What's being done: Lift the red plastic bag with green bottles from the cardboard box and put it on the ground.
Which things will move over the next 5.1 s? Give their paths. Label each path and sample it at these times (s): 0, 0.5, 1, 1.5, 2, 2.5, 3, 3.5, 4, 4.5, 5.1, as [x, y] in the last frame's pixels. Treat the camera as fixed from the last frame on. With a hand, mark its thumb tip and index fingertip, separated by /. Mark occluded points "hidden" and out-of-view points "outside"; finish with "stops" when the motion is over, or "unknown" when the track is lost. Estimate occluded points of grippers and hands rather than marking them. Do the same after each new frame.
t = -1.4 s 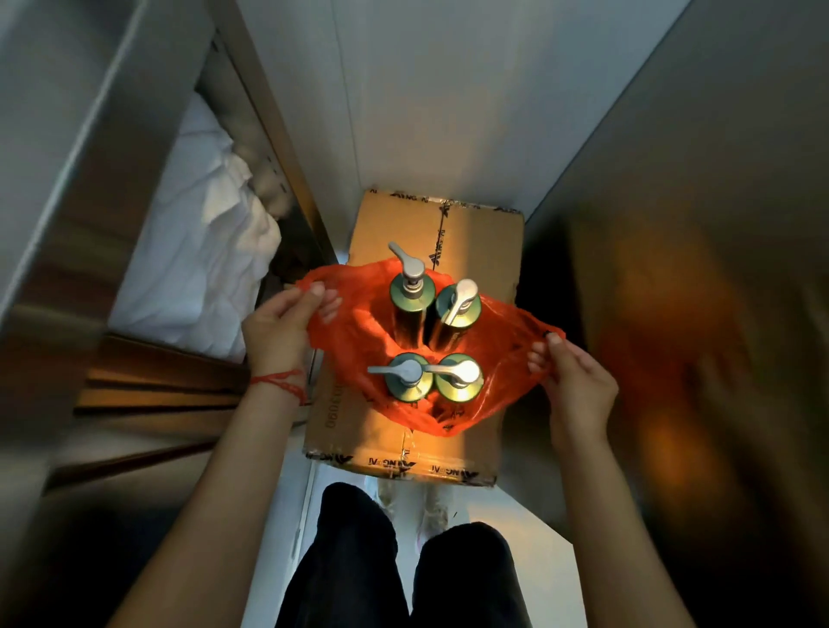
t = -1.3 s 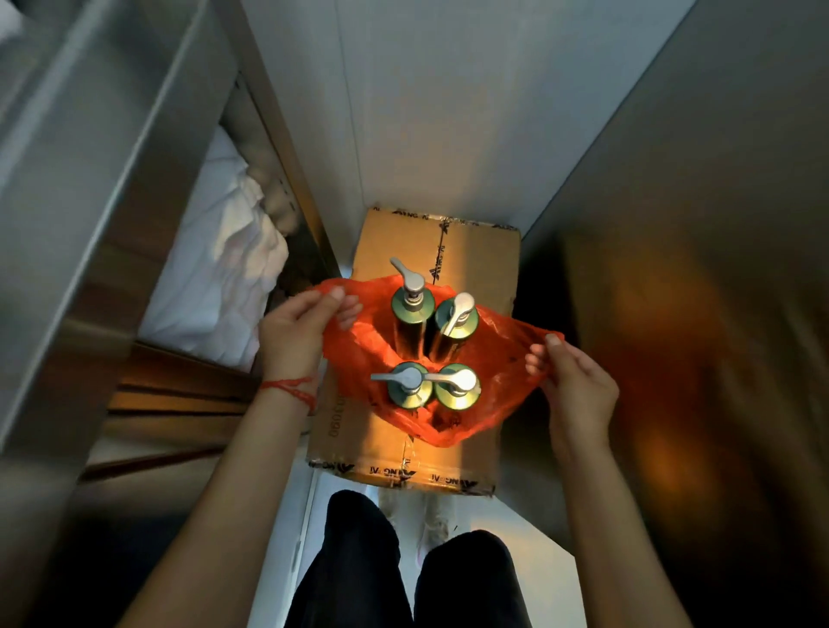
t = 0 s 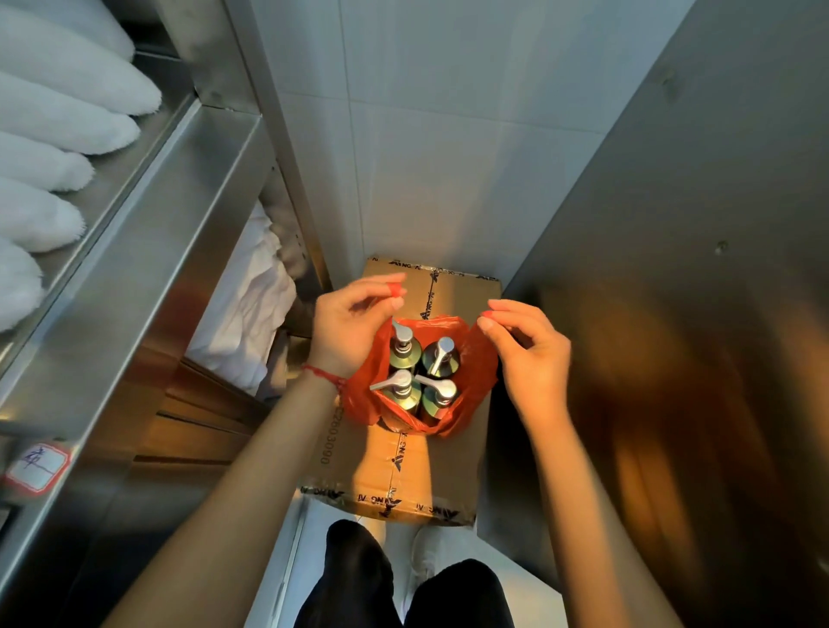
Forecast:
red plastic bag with green pump bottles: [420, 375] [420, 371] [421, 372] [416, 371] [411, 370] [415, 372] [422, 370] [412, 368] [413, 360] [420, 363] [422, 408]
left hand: [395, 300]/[403, 283] [440, 313]/[454, 292] [458, 308]/[459, 320] [442, 300]/[445, 317] [422, 298]/[428, 302] [425, 307]/[430, 299] [422, 305]/[424, 301] [359, 328]/[360, 329] [407, 295]/[411, 291] [436, 303]/[443, 296] [429, 321]/[433, 309]
right hand: [482, 323]/[483, 312] [452, 303]/[448, 296] [469, 291]/[455, 284] [443, 308]/[446, 303] [416, 325]/[424, 321] [423, 320]/[426, 339] [441, 310]/[439, 307] [482, 344]/[485, 336] [453, 300]/[450, 297] [442, 311]/[442, 290] [423, 348]/[421, 356]

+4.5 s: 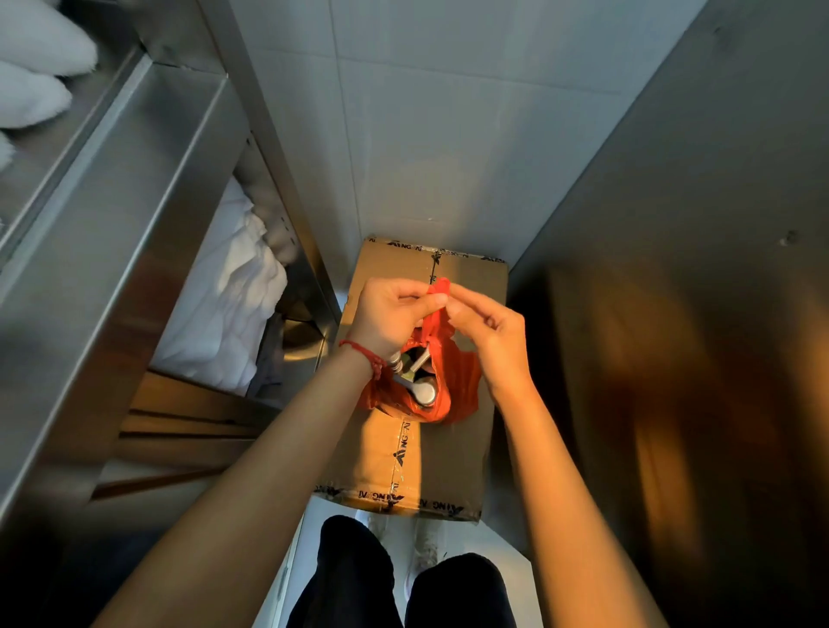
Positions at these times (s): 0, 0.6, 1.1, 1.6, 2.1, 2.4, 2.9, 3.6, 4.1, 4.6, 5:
red plastic bag with green pump bottles: [422, 366] [426, 423] [417, 608] outside outside outside hidden hidden hidden hidden hidden
left hand: [441, 299]/[448, 290] [433, 325]/[438, 312] [320, 565]/[301, 520] outside outside unknown
right hand: [447, 308]/[447, 283] [427, 355]/[424, 365] [388, 518]/[389, 543] outside outside unknown

